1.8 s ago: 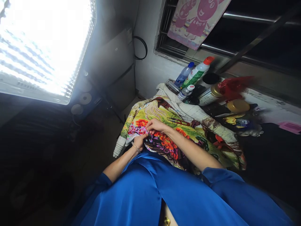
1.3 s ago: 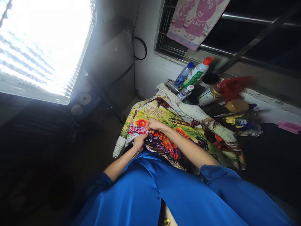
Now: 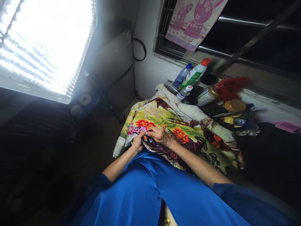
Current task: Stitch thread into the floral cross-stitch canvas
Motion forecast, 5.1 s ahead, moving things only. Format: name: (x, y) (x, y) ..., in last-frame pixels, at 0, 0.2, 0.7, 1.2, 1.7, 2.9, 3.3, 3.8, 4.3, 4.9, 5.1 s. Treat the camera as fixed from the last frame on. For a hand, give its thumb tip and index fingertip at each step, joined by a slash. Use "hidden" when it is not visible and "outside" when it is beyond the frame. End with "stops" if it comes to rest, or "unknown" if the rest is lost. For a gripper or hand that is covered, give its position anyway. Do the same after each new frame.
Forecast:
sewing needle with thread: (147, 132) (156, 133) (150, 134) (149, 134) (149, 134) (146, 136) (146, 136) (147, 131) (158, 120) (149, 133) (148, 133)
right hand: (146, 135)/(148, 137) (157, 129)/(158, 134) (150, 135)/(149, 137) (150, 135)/(147, 136) (149, 136)/(148, 136) (145, 135)/(147, 137) (145, 135)/(147, 136) (148, 130)/(148, 132) (159, 115)/(159, 117) (151, 135)/(147, 135) (151, 135)/(147, 135)

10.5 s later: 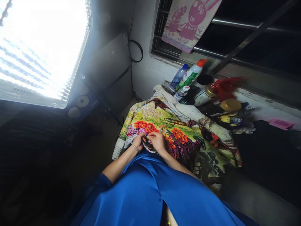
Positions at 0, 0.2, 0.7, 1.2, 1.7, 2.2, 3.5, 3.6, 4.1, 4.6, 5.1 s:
sewing needle with thread: (146, 136) (146, 136) (146, 129) (158, 120) (148, 134) (148, 134) (144, 125) (146, 126) (149, 133) stops
right hand: (145, 135)/(147, 137) (145, 136)/(147, 137) (146, 130)/(145, 133) (160, 112)/(162, 116) (150, 134)/(148, 136) (149, 136)/(147, 137) (143, 124)/(142, 126) (145, 120)/(145, 122) (149, 133)/(149, 135) (150, 134)/(147, 136) (149, 133)/(146, 135)

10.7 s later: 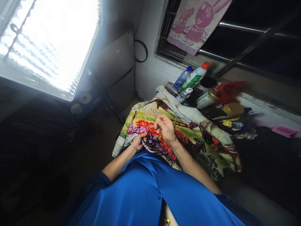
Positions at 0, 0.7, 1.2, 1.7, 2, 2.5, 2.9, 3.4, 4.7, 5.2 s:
sewing needle with thread: (156, 124) (149, 132) (149, 133) (148, 133) (147, 133) (147, 133) (148, 132) (148, 133) (144, 129) (146, 130)
right hand: (157, 118)/(157, 120) (150, 133)/(147, 135) (150, 134)/(146, 134) (150, 133)/(148, 137) (150, 134)/(148, 137) (150, 134)/(148, 137) (149, 133)/(146, 135) (149, 134)/(146, 135) (146, 132)/(143, 132) (134, 150)/(131, 152)

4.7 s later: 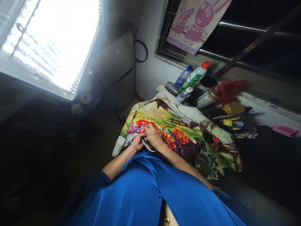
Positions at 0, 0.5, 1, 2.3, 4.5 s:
right hand: (146, 131)/(143, 132) (134, 149)/(132, 151) (149, 132)/(147, 133) stops

